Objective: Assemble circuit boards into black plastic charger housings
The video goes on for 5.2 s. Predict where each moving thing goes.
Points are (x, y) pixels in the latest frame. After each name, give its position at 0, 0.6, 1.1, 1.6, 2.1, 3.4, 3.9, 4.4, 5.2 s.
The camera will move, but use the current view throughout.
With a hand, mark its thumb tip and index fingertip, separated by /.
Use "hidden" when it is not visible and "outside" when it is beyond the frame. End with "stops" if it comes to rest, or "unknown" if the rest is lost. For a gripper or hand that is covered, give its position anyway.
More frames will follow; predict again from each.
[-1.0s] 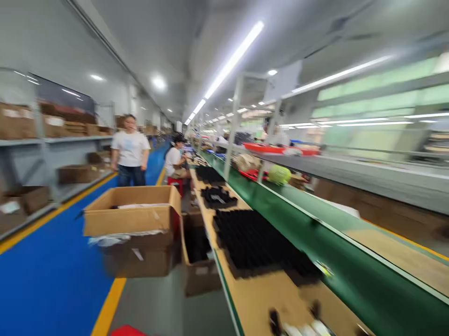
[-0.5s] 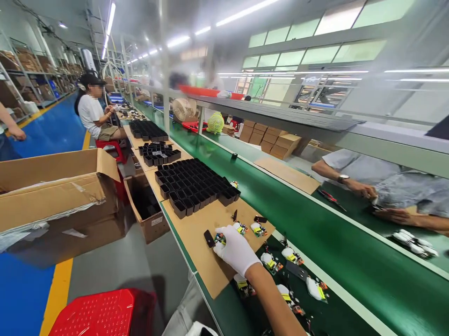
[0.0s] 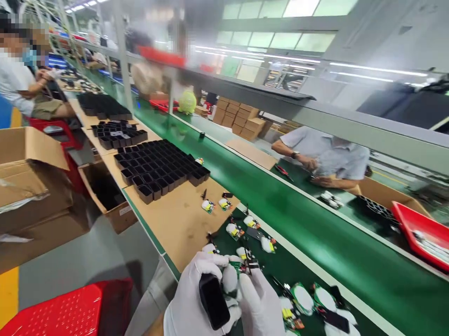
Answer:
black plastic charger housing: (214, 301) (257, 315) (284, 328) (282, 329) (277, 325) (272, 326) (268, 325) (266, 324) (263, 323)
green circuit board with black plug cap: (240, 266) outside outside outside outside outside outside outside outside
left hand: (227, 302)/(220, 279) outside/(265, 298) outside/(306, 311) outside/(311, 313) outside/(304, 310) outside/(291, 311) outside/(292, 310) outside/(290, 305) outside/(288, 307)
right hand: (243, 270)/(231, 264) outside/(311, 320) outside outside/(321, 324) outside/(301, 318) outside/(302, 321) outside/(291, 320) outside/(288, 324) outside/(286, 329)

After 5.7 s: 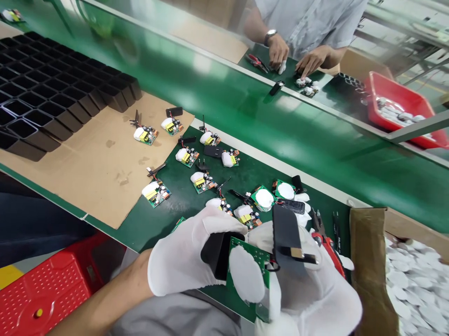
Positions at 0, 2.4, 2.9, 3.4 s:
green circuit board with black plug cap: (248, 274) hidden hidden (236, 269)
left hand: (243, 275)/(249, 236) (242, 293)/(243, 240) (241, 287)/(246, 232) (241, 286)/(246, 233)

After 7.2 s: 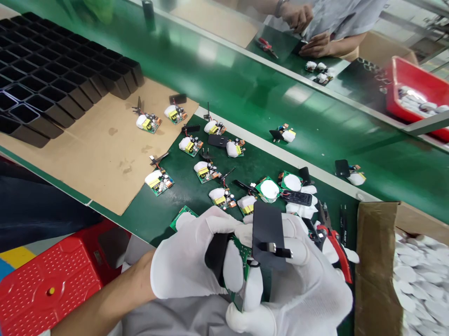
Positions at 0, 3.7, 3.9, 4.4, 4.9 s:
green circuit board with black plug cap: (236, 268) (142, 155) (141, 169) (144, 172) (144, 172)
green circuit board with black plug cap: (356, 175) (356, 175) (356, 175) (247, 83) (241, 69)
left hand: (246, 301)/(251, 233) (45, 82)/(67, 80) (115, 84)/(122, 79) (121, 105)/(107, 106) (11, 80)/(22, 64)
right hand: (209, 305)/(240, 255) (117, 147)/(132, 139) (134, 180)/(141, 164) (239, 110)/(240, 100) (232, 91)/(238, 90)

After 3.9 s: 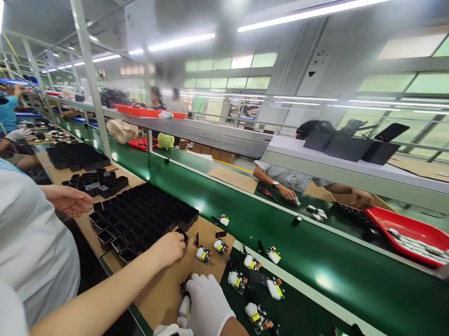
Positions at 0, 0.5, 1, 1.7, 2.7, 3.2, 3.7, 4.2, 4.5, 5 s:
black plastic charger housing: hidden hidden hidden (174, 289) (176, 277) stops
green circuit board with black plug cap: (185, 307) (191, 319) stops
green circuit board with black plug cap: (274, 255) (264, 250) (257, 239) (313, 257) (312, 262) (334, 271) (346, 287) outside outside outside
black plastic charger housing: hidden hidden hidden hidden hidden hidden hidden (140, 284) (144, 277) outside
left hand: (186, 235)/(187, 228) (186, 247)/(178, 247) (148, 238)/(152, 227) (190, 303)/(182, 277) (188, 232)/(184, 220) (185, 232)/(182, 224) (172, 242)/(165, 236) (154, 278)/(147, 268) (156, 276)/(144, 279) outside
right hand: (182, 323)/(187, 301) (258, 254)/(256, 244) (249, 235)/(252, 234) (299, 254)/(296, 244) (304, 263)/(301, 248) (317, 271)/(312, 251) (322, 280)/(319, 257) outside outside outside

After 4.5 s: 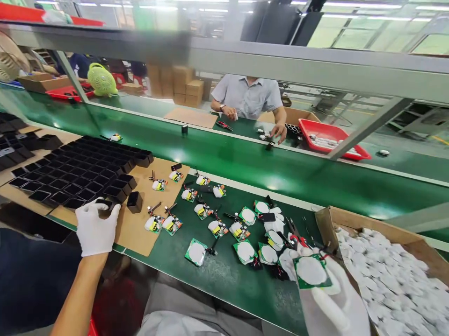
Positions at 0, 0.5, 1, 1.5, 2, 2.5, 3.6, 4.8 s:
green circuit board with black plug cap: (311, 272) (307, 261) (280, 225) (267, 234) (259, 231) (251, 228) (243, 221) (235, 232)
black plastic charger housing: (105, 207) (207, 253) (246, 225) (244, 227) (234, 230) (235, 229) (245, 233) (231, 259)
left hand: (116, 204)/(107, 209) (207, 260)/(208, 229) (247, 234)/(253, 208) (237, 231)/(251, 207) (236, 236)/(251, 209) (237, 235)/(252, 209) (249, 236)/(247, 212) (237, 276)/(215, 255)
right hand: (307, 279)/(313, 255) (310, 269)/(302, 243) (267, 233)/(276, 208) (259, 247)/(270, 214) unknown

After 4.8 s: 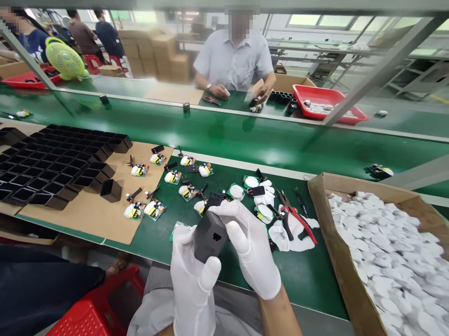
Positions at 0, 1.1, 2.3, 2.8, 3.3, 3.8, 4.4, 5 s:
green circuit board with black plug cap: (214, 207) (229, 260) (221, 252) (223, 255) (223, 256) (227, 260) (229, 263) (231, 267)
black plastic charger housing: (210, 237) (226, 259) (217, 254) (224, 265) (224, 265) (226, 269) (225, 272) (226, 273)
left hand: (214, 254)/(196, 234) (216, 284)/(213, 260) (196, 291)/(192, 270) (212, 257)/(206, 243) (210, 260)/(206, 247) (218, 262)/(207, 264) (210, 266)/(209, 280) (205, 272)/(216, 275)
right hand: (224, 218)/(209, 213) (230, 273)/(236, 249) (220, 259)/(230, 244) (222, 263)/(226, 259) (224, 264)/(222, 258) (227, 270)/(235, 257) (239, 273)/(237, 257) (244, 259)/(234, 248)

